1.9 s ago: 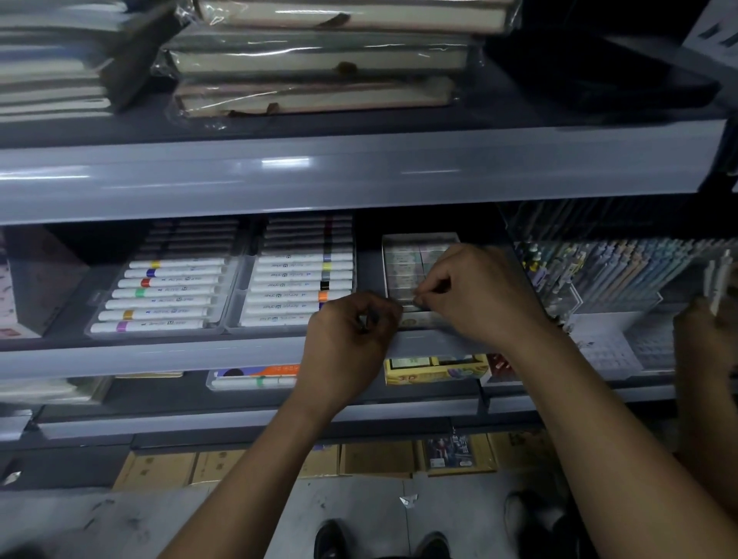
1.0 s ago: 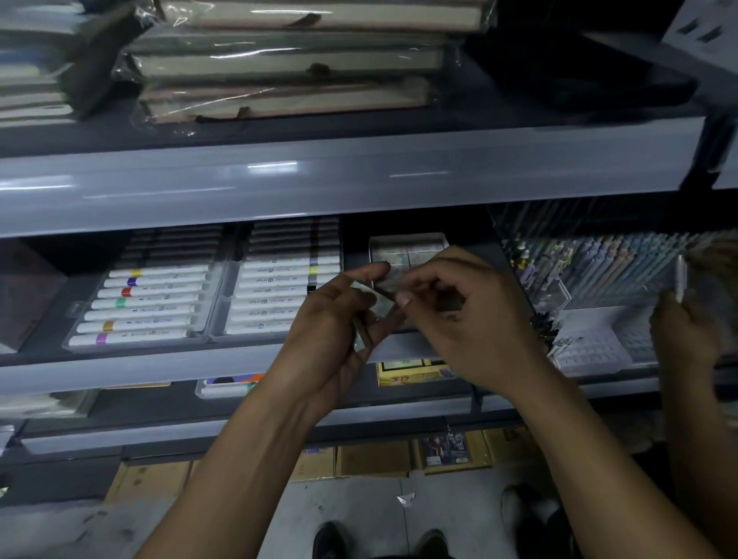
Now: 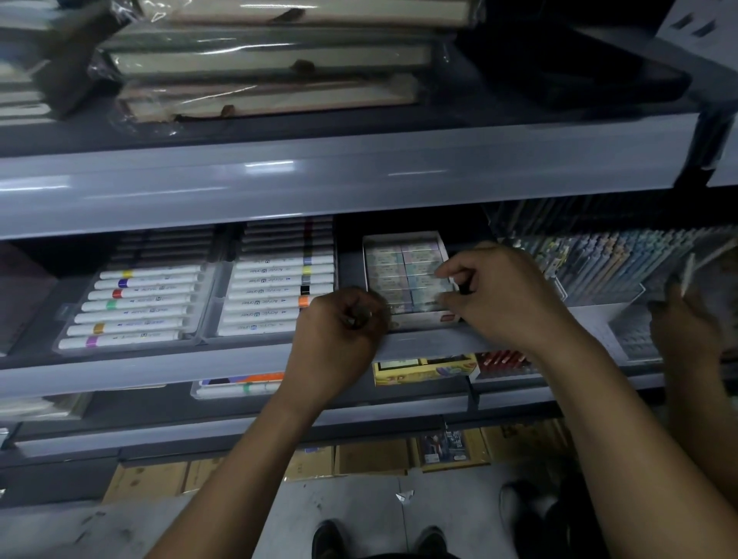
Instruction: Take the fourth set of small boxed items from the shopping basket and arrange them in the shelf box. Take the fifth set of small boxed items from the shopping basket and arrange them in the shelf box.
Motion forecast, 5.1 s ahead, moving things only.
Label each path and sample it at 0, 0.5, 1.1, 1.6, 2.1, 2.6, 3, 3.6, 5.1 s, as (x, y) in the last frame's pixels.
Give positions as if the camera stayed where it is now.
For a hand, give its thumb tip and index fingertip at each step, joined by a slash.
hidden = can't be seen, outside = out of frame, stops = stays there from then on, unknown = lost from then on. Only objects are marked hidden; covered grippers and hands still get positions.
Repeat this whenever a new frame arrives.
small pale boxed eraser: hidden hidden (383, 293) (396, 284) (412, 315) hidden hidden hidden hidden
left hand: (374, 314)/(386, 319) (372, 311)/(384, 316) (366, 284)/(381, 281) (356, 289)/(368, 284) (356, 319)/(370, 311) (341, 331)/(356, 331) (240, 422)/(250, 415) outside outside
right hand: (436, 297)/(434, 273) (423, 294)/(436, 299) (411, 279)/(417, 296) (407, 293)/(408, 279) (404, 317)/(397, 310) (398, 317)/(400, 301) (299, 401)/(306, 373) outside outside

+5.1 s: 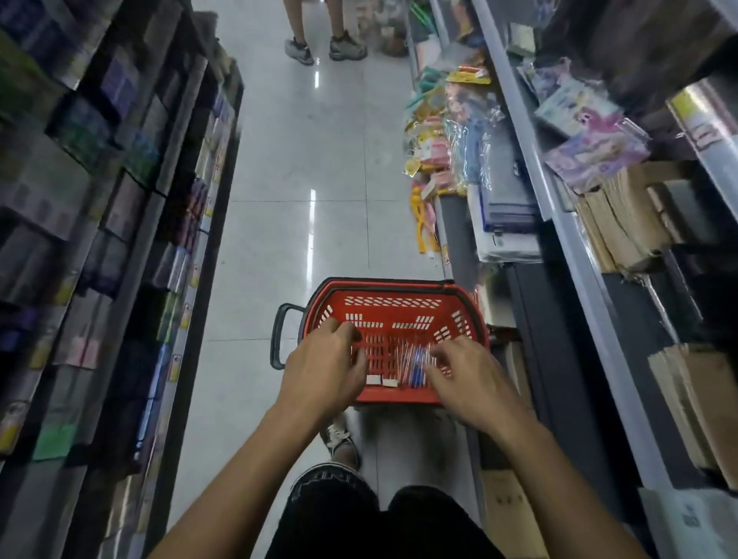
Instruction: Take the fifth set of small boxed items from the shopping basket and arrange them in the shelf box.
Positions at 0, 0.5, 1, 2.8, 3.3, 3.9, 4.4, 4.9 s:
small pale boxed eraser: (390, 382) (390, 382) (390, 382) hidden hidden hidden (385, 380) (380, 357)
small pale boxed eraser: (374, 379) (374, 379) (374, 379) (374, 379) (370, 376) (356, 358) (353, 360) (359, 357)
left hand: (364, 340)/(357, 338) (365, 316)/(360, 319) (360, 354)/(365, 358) (358, 366)/(359, 369) (349, 357)/(356, 361) (367, 346)/(364, 356) (365, 350)/(365, 355) (369, 351)/(371, 352)
right hand: (424, 361)/(430, 348) (407, 347)/(405, 351) (389, 378)/(395, 375) (381, 372)/(377, 370) (376, 368)/(374, 367) (364, 365)/(363, 360) (393, 372)/(389, 375) (382, 357)/(382, 355)

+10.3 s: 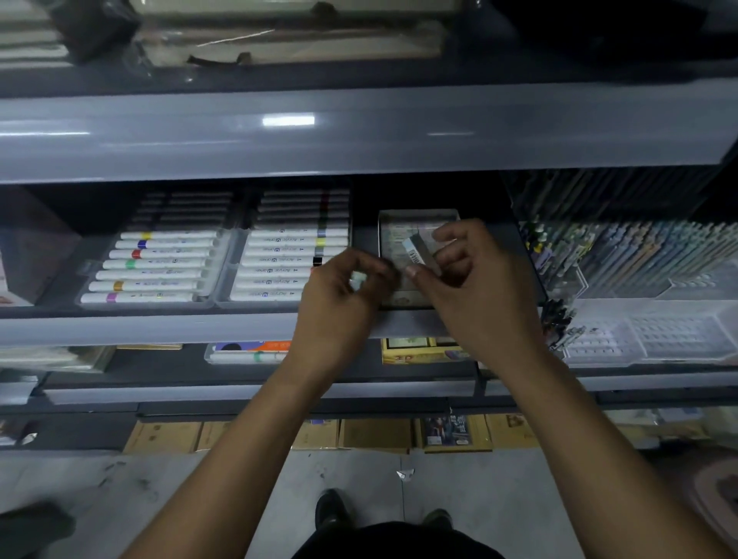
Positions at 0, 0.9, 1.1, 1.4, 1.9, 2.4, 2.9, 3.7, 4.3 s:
small pale boxed eraser: (419, 252) (401, 233) stops
small pale boxed eraser: (357, 279) (365, 261) (382, 259) (408, 261) (436, 238) (441, 228) stops
small pale boxed eraser: hidden hidden hidden (385, 298) (387, 293) (388, 288) (417, 266) (420, 256) (402, 264)
left hand: (381, 271)/(393, 277) (378, 280)/(388, 241) (390, 265)/(399, 248) (383, 271)/(407, 271) (379, 292)/(406, 286) (373, 262)/(391, 254) (395, 259)/(400, 260) (380, 286)/(395, 286) (384, 290)/(397, 285)
right hand: (407, 266)/(430, 250) (426, 254)/(424, 238) (401, 288)/(409, 260) (422, 284)/(428, 267) (445, 261)/(452, 237) (450, 264)/(449, 248) (427, 276)/(432, 251) (444, 268)/(435, 258) (421, 268)/(418, 266)

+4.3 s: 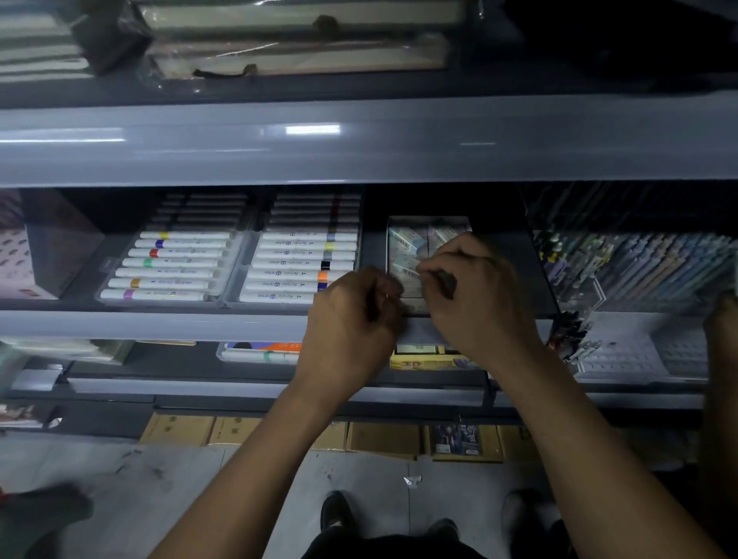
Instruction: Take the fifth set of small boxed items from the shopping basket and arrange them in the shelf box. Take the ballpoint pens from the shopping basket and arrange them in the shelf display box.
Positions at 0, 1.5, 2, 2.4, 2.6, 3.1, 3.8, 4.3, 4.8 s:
left hand: (385, 297)/(399, 293) outside outside outside outside outside outside outside outside
right hand: (425, 276)/(422, 273) outside outside outside outside outside outside outside outside

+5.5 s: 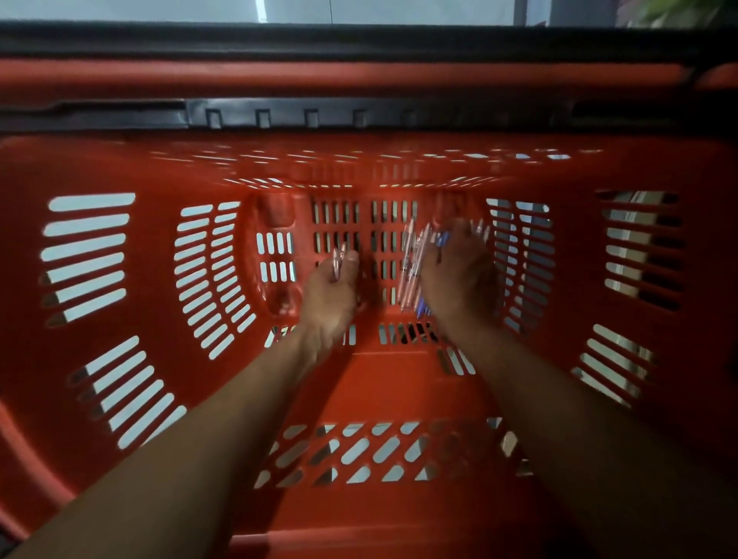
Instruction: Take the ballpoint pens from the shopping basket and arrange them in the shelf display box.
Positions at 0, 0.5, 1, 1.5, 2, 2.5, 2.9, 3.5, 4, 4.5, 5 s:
bunch of ballpoint pens: (339, 262) (357, 261) (373, 265) (371, 269) (382, 272) (374, 269) (362, 265) (369, 263) (379, 268) hidden hidden
pale pink ballpoint pen: hidden hidden hidden hidden hidden (476, 249) (453, 253) (464, 257) (459, 295) hidden hidden
left hand: (351, 252)/(364, 273) (402, 276)/(382, 273) (390, 269)/(392, 278) (389, 272)/(397, 282) (421, 288)/(403, 292) (399, 266)/(397, 296) (409, 262)/(396, 285) (396, 262)/(400, 275) (424, 265)/(411, 283) unknown
right hand: (435, 238)/(442, 229) (417, 246)/(420, 247) (455, 238)/(458, 236) (434, 249)/(445, 228) (405, 253)/(410, 254) (473, 276)/(478, 275) (440, 271)/(438, 285) (451, 270)/(457, 278) (460, 287)/(462, 289) unknown

